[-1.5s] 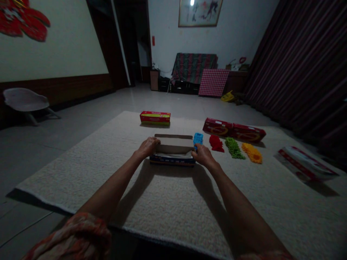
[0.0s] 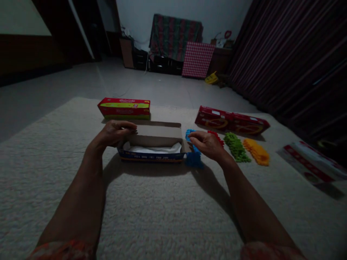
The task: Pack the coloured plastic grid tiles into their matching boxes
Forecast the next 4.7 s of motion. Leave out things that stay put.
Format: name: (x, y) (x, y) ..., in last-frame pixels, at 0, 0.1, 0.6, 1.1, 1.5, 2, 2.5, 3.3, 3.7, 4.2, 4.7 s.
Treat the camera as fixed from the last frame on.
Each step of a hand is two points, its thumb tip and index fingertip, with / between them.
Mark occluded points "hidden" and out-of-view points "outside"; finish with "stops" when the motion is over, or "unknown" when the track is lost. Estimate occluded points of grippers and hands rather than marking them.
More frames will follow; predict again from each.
blue triangular grid tiles: (194, 160) (194, 160) (194, 160) (193, 164) (195, 176) stops
blue window grid tile: hidden hidden hidden hidden hidden hidden (195, 159) (206, 154) (160, 142) (144, 148) (140, 152)
right hand: (192, 138)/(187, 140) (196, 142)/(192, 142) (199, 165)/(194, 157) (202, 170)/(199, 167) (199, 156)/(197, 151) (196, 161)/(194, 152) (198, 163)/(195, 155) (203, 157)/(204, 147) (159, 148)/(156, 136) (142, 153)/(137, 143) (144, 148)/(140, 141)

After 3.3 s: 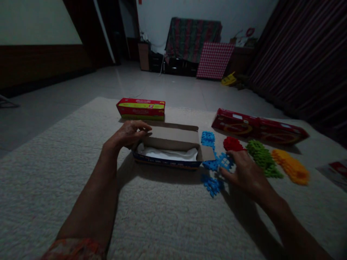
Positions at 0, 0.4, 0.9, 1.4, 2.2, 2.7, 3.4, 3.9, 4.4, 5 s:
blue window grid tile: (224, 162) (174, 145) (157, 150) (154, 154) stops
blue open frame tile: hidden hidden hidden hidden hidden (212, 164) (229, 147) (173, 153) (169, 156) (169, 156)
right hand: (223, 166)/(224, 156) (175, 152)/(172, 139) (156, 156)/(152, 145) (158, 151)/(156, 143) (221, 157)/(218, 155) (217, 160)/(216, 159) (231, 144)/(231, 145) (176, 147)/(178, 150) (175, 150)/(176, 153) (219, 148)/(218, 150)

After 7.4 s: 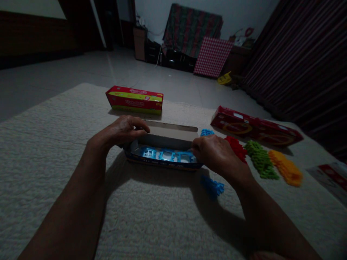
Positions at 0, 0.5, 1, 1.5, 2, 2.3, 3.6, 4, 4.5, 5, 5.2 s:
blue window grid tile: hidden hidden (208, 161) (210, 162) (212, 169) (212, 170) (147, 151) stops
left hand: (145, 132)/(148, 133) (145, 133)/(147, 133) (145, 133)/(146, 133) (146, 133)/(146, 133) (146, 133)/(145, 132) (146, 133)/(146, 132) (137, 128)/(147, 128) (140, 128)/(147, 129) (143, 130)/(145, 130) stops
right hand: (197, 148)/(197, 151) (222, 154)/(219, 151) (214, 156)/(215, 155) (216, 157)/(215, 154) (221, 173)/(217, 165) (220, 175)/(217, 168) (153, 155)/(154, 146) (193, 136)/(195, 138) (213, 160)/(209, 150) (213, 161)/(211, 157) (217, 159)/(214, 158)

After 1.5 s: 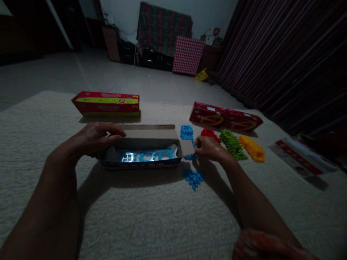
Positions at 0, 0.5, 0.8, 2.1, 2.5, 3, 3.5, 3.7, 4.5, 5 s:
blue window grid tile: (190, 155) (193, 161) (193, 162) (125, 155) stops
blue solid square tile: hidden hidden hidden hidden hidden hidden (190, 156) (191, 157) (204, 140) (150, 149)
left hand: (121, 137)/(123, 137) (121, 137)/(122, 137) (121, 137)/(123, 137) (110, 133)/(123, 132) (114, 133)/(123, 133) (118, 134)/(121, 135) stops
right hand: (195, 150)/(194, 147) (200, 163)/(196, 156) (199, 166)/(196, 159) (132, 159)/(131, 149) (167, 133)/(169, 135) (192, 153)/(187, 144) (192, 154)/(190, 150) (195, 152)/(192, 150) (202, 147)/(203, 141) (153, 157)/(150, 148)

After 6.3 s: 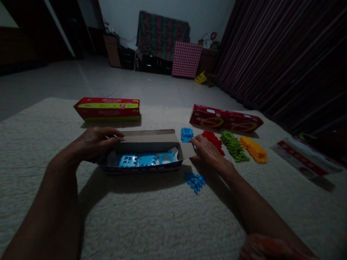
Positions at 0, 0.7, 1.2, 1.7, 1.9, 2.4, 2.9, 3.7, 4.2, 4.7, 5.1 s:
blue solid square tile: hidden (195, 157) (204, 137) (169, 150) (168, 151) (165, 158) stops
right hand: (195, 157)/(190, 147) (198, 162)/(196, 155) (203, 144)/(204, 138) (175, 158)/(171, 150) (175, 158)/(171, 149) (177, 153)/(169, 157) (178, 153)/(173, 160) (177, 154)/(174, 159) (199, 138)/(193, 138) (193, 144)/(190, 140) (192, 142)/(190, 142)

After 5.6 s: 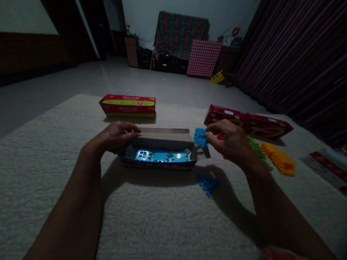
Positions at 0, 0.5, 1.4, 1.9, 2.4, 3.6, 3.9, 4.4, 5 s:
blue square grid tile: (202, 139) (166, 148) (161, 157) (161, 157) (161, 157) (161, 157) (161, 157) hidden hidden
blue square grid tile: hidden hidden hidden (201, 139) (202, 139) (208, 157) (214, 135) (163, 150) (161, 156)
right hand: (206, 133)/(205, 134) (170, 143)/(170, 142) (190, 125)/(190, 127) (208, 141)/(204, 138) (206, 145)/(203, 141) (211, 163)/(208, 156) (213, 144)/(214, 135) (170, 158)/(167, 150) (206, 130)/(206, 131)

